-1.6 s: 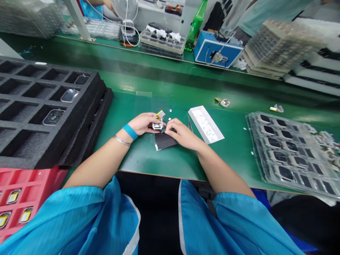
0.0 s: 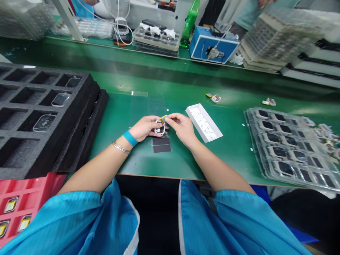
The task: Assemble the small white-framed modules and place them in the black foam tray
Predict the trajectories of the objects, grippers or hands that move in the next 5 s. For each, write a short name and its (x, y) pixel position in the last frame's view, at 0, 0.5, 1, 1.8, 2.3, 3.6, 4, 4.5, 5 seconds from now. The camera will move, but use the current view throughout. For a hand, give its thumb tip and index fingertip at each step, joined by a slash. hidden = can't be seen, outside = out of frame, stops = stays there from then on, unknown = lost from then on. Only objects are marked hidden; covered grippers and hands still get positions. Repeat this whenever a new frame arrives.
white-framed module with yellow battery: (160, 127) (160, 126) (162, 121) (83, 129) (19, 154) (23, 153) stops
white-framed module with yellow battery: (216, 98) (216, 98) (216, 98) (206, 99) (202, 97) (167, 114) stops
left hand: (163, 127)/(164, 123) (161, 124)/(165, 119) (168, 124)/(169, 116) (101, 134)/(86, 109) (36, 148)/(31, 141) (166, 130)/(162, 113) (167, 130)/(162, 114) (167, 129)/(162, 113) (162, 122)/(161, 108)
right hand: (165, 118)/(166, 119) (162, 124)/(158, 126) (161, 127)/(163, 112) (206, 90)/(207, 91) (197, 91)/(205, 88) (165, 122)/(162, 124) (167, 122)/(164, 125) (166, 123)/(163, 125) (202, 111)/(201, 113)

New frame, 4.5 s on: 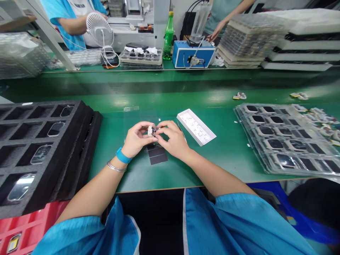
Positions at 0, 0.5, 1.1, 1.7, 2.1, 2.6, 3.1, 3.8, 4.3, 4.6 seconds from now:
white-framed module with yellow battery: (151, 131) (150, 131) (152, 133) (145, 130) (148, 134) (155, 141) (141, 140) (142, 142) (147, 144) (147, 144)
left hand: (159, 141)/(152, 126) (152, 135)/(150, 121) (154, 138)/(154, 125) (148, 132)/(147, 120) (151, 135)/(152, 124) (159, 138)/(159, 132) (147, 134)/(149, 131) (149, 136)/(149, 132) (154, 137)/(154, 133) (155, 137)/(156, 135)
right hand: (157, 134)/(155, 137) (191, 117)/(190, 119) (159, 133)/(158, 134) (154, 141)/(155, 133) (160, 139)/(158, 132) (157, 131)/(153, 130) (153, 144)/(152, 144) (153, 143)/(154, 146) (152, 140)/(157, 139) (150, 140)/(156, 138)

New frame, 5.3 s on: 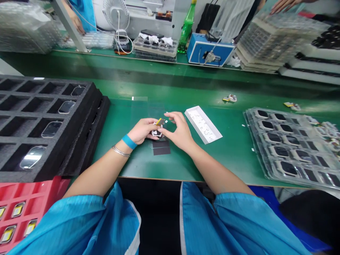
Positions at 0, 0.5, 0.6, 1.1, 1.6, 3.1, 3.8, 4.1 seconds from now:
white-framed module with yellow battery: (157, 132) (161, 131) (162, 131) (160, 132) (160, 122) outside (32, 124) hidden
white-framed module with yellow battery: (232, 98) (232, 98) (232, 98) (232, 98) (232, 98) hidden (212, 91) (170, 118)
left hand: (162, 129)/(163, 125) (164, 135)/(167, 126) (164, 135)/(168, 127) (164, 131)/(166, 126) (163, 125)/(165, 116) (28, 132)/(3, 121) (29, 117)/(25, 120) unknown
right hand: (160, 129)/(162, 118) (164, 123)/(163, 124) (164, 122)/(163, 124) (162, 124)/(161, 125) (161, 127)/(159, 124) unknown

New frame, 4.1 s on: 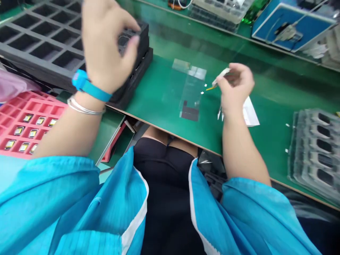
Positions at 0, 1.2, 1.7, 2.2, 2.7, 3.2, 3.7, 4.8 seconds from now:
white-framed module with yellow battery: (222, 76) (241, 77) (230, 72) (224, 74) (223, 73) (224, 74) (228, 73) (218, 73)
right hand: (218, 78)/(228, 66) (204, 84)/(216, 72) (199, 86)/(201, 86) (199, 88)/(200, 86) (199, 88)/(200, 87) (199, 89)/(200, 88) (208, 88)/(208, 89) (214, 86)/(211, 88)

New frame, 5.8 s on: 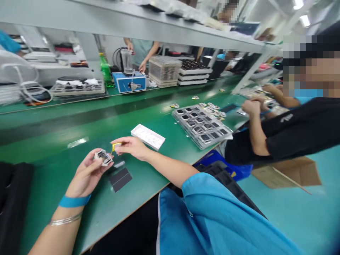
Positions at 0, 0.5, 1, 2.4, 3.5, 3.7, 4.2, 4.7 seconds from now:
white-framed module with yellow battery: (104, 158) (108, 161) (109, 166) (100, 163) (105, 167) (110, 166) (109, 166) (107, 161)
left hand: (107, 157)/(104, 150) (108, 161)/(108, 153) (113, 161)/(113, 157) (102, 158)/(102, 156) (111, 161)/(109, 157) (113, 161)/(112, 156) (114, 164)/(112, 157) (107, 159)/(110, 151)
right hand: (114, 151)/(111, 144) (107, 151)/(98, 148) (108, 156)/(100, 152) (107, 165)/(111, 165) (107, 164)/(107, 157) (106, 158)/(108, 153) (106, 159)/(109, 158) (108, 162)/(105, 163)

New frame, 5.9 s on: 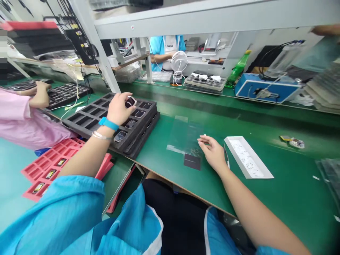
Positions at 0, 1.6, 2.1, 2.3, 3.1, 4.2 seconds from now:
white-framed module with yellow battery: (296, 144) (249, 115) (205, 139) (205, 137) (200, 135) (201, 135)
left hand: (136, 109)/(133, 96) (208, 128)/(206, 122) (207, 136)/(209, 134) (210, 139)/(210, 133) (206, 143)/(204, 130) (210, 141)/(205, 130)
right hand: (200, 141)/(200, 137) (243, 118)/(254, 110) (209, 137)/(208, 132) (211, 138)/(211, 132) (201, 140)/(201, 138) (208, 140)/(206, 142)

